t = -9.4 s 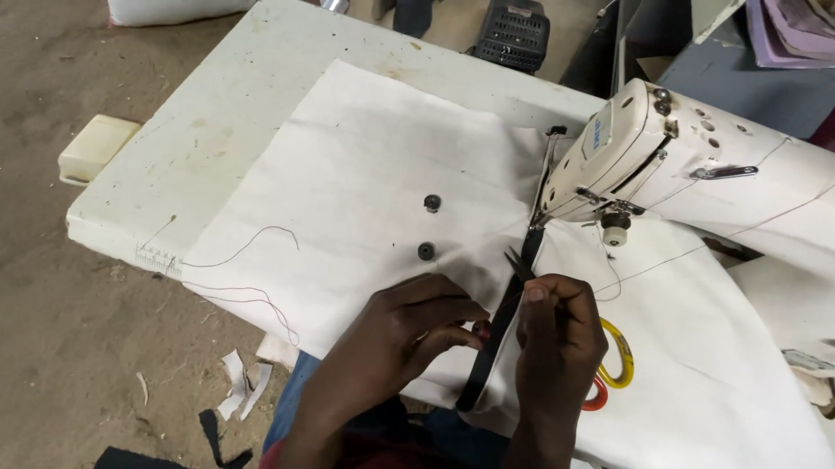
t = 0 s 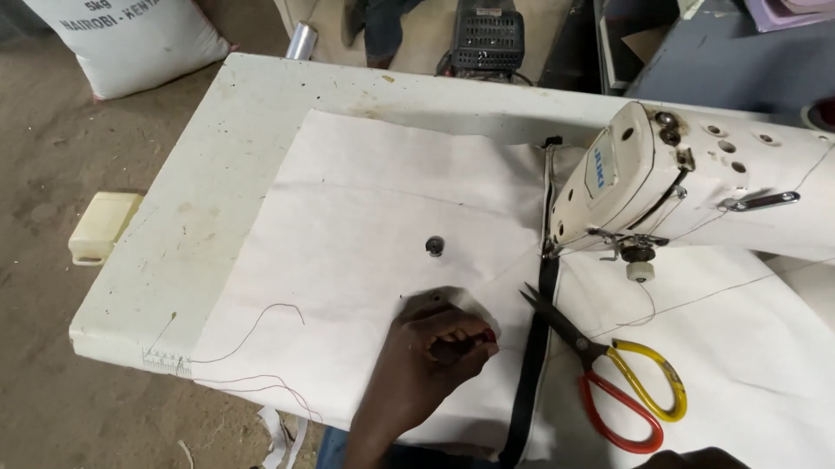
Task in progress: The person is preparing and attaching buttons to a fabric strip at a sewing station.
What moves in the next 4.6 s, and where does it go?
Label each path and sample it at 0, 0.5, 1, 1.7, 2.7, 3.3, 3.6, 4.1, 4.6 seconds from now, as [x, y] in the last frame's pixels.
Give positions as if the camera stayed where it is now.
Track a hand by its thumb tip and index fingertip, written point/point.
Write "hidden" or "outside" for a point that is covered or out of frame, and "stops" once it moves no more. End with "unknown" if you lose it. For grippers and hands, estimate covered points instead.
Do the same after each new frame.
bobbin wound with red thread: [488, 341] [493, 346] [488, 335] [484, 363] [485, 361] [501, 378] [504, 415] [508, 381] [529, 435]
left hand: [498, 348]/[493, 341] [498, 352]/[498, 346] [497, 345]/[492, 341] [487, 374]/[483, 364] [491, 373]/[484, 351] [504, 389]/[503, 367] [508, 422]/[508, 398] [508, 393]/[508, 376] [529, 449]/[538, 428]

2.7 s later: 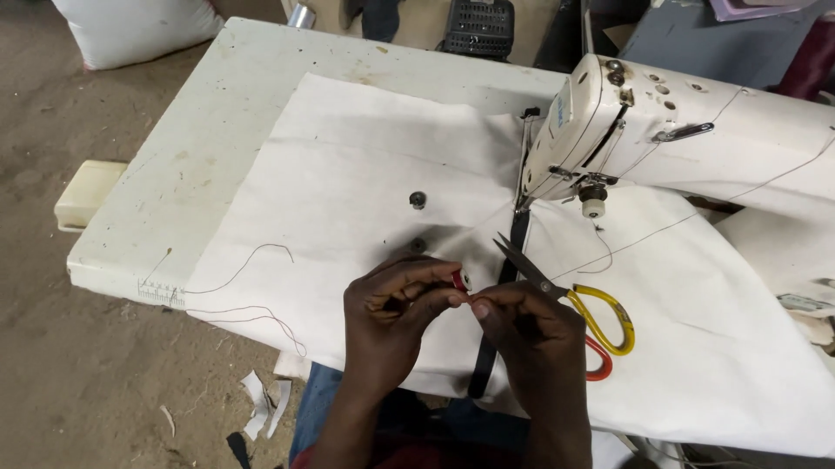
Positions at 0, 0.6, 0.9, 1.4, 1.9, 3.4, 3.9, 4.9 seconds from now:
bobbin wound with red thread: [461, 281] [474, 297] [474, 318] [479, 298] [494, 334] [487, 317] [456, 274] [492, 340]
left hand: [465, 291]/[460, 273] [476, 306]/[476, 287] [477, 324]/[478, 303] [479, 308]/[480, 293] [493, 344]/[502, 330] [482, 327]/[493, 302] [447, 281]/[458, 276] [485, 338]/[498, 323]
right hand: [478, 304]/[477, 304] [485, 310]/[480, 311] [481, 318]/[489, 329] [490, 325]/[492, 334] [503, 307]/[499, 310] [504, 292]/[504, 300] [468, 355]/[473, 366] [505, 313]/[506, 328]

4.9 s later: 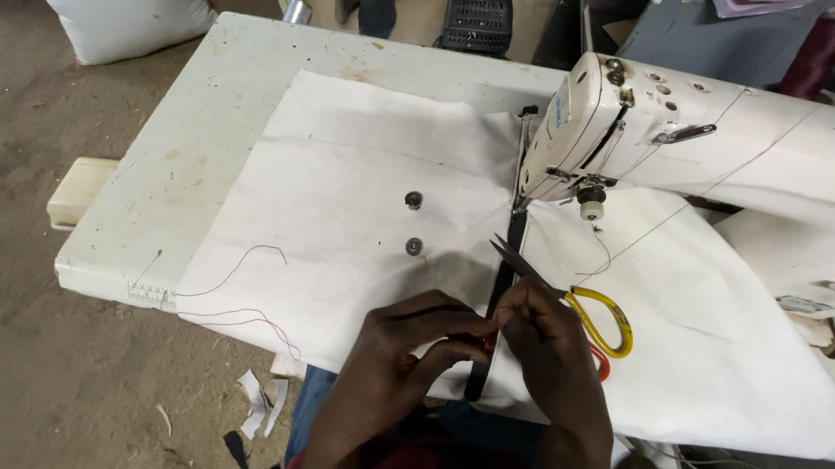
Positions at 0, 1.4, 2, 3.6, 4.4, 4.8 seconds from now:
bobbin wound with red thread: [487, 344] [473, 315] [466, 301] [418, 272] [428, 255] [428, 252]
left hand: [479, 342]/[493, 326] [472, 321]/[479, 310] [463, 308]/[471, 297] [428, 275]/[427, 266] [432, 260]/[439, 243] [434, 255]/[438, 241]
right hand: [500, 314]/[501, 330] [474, 332]/[481, 341] [475, 343]/[477, 355] [590, 300]/[592, 291] unknown

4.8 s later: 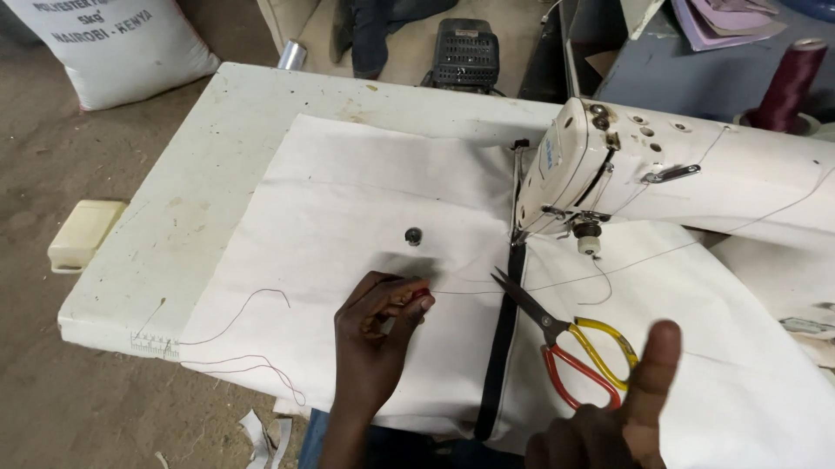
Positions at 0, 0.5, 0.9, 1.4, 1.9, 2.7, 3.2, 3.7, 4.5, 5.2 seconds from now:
scissors with red and yellow handles: [552, 327] [552, 327] [553, 333] [580, 343] [608, 343] [667, 341] [453, 406] [461, 358] [452, 323] [562, 323]
left hand: [427, 298]/[431, 285] [405, 302]/[416, 288] [396, 296]/[413, 294] [386, 285]/[402, 289] [384, 274]/[403, 286] [380, 281]/[399, 293] [362, 284]/[381, 297] [337, 311]/[354, 323] [302, 339]/[320, 348] [470, 379]/[478, 366]

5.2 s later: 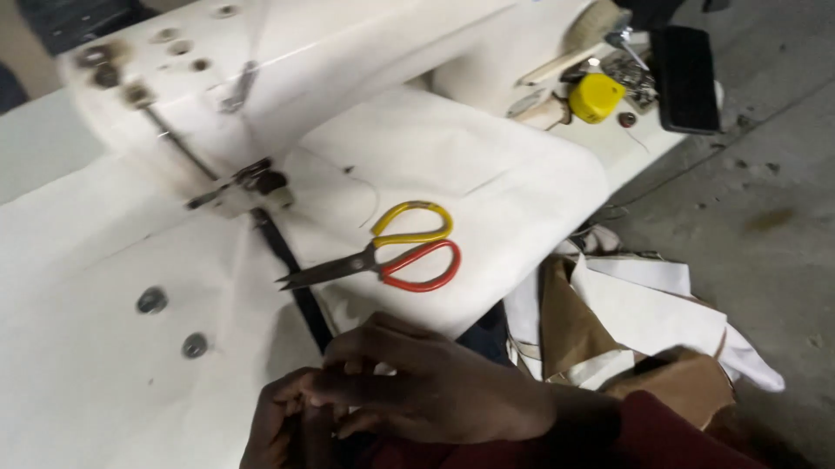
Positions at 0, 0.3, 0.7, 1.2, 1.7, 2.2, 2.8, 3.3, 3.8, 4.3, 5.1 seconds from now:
bobbin wound with red thread: hidden hidden [620, 165] [735, 71] [640, 136] hidden hidden hidden hidden hidden hidden
round metal bobbin: [194, 345] [194, 345] [194, 345] [194, 345] [194, 345] [194, 345] [194, 345] [194, 345] [189, 368] [234, 390] [258, 388]
left hand: [324, 398]/[325, 378] [385, 370]/[366, 325] [339, 330]/[395, 358] [324, 333]/[377, 370] [304, 341]/[361, 369] [340, 382]/[309, 337] [132, 423]/[100, 400] [219, 365]/[172, 332] [200, 382]/[170, 357] [225, 408]/[209, 389] [255, 398]/[238, 393]
right hand: [358, 419]/[317, 387] [411, 364]/[401, 331] [607, 175]/[620, 167] [713, 72]/[729, 67] [630, 148]/[647, 122] [657, 87]/[668, 64] [453, 247]/[444, 234] [308, 325]/[297, 319] [277, 373]/[263, 359] [252, 386]/[228, 367] [266, 380]/[275, 384]

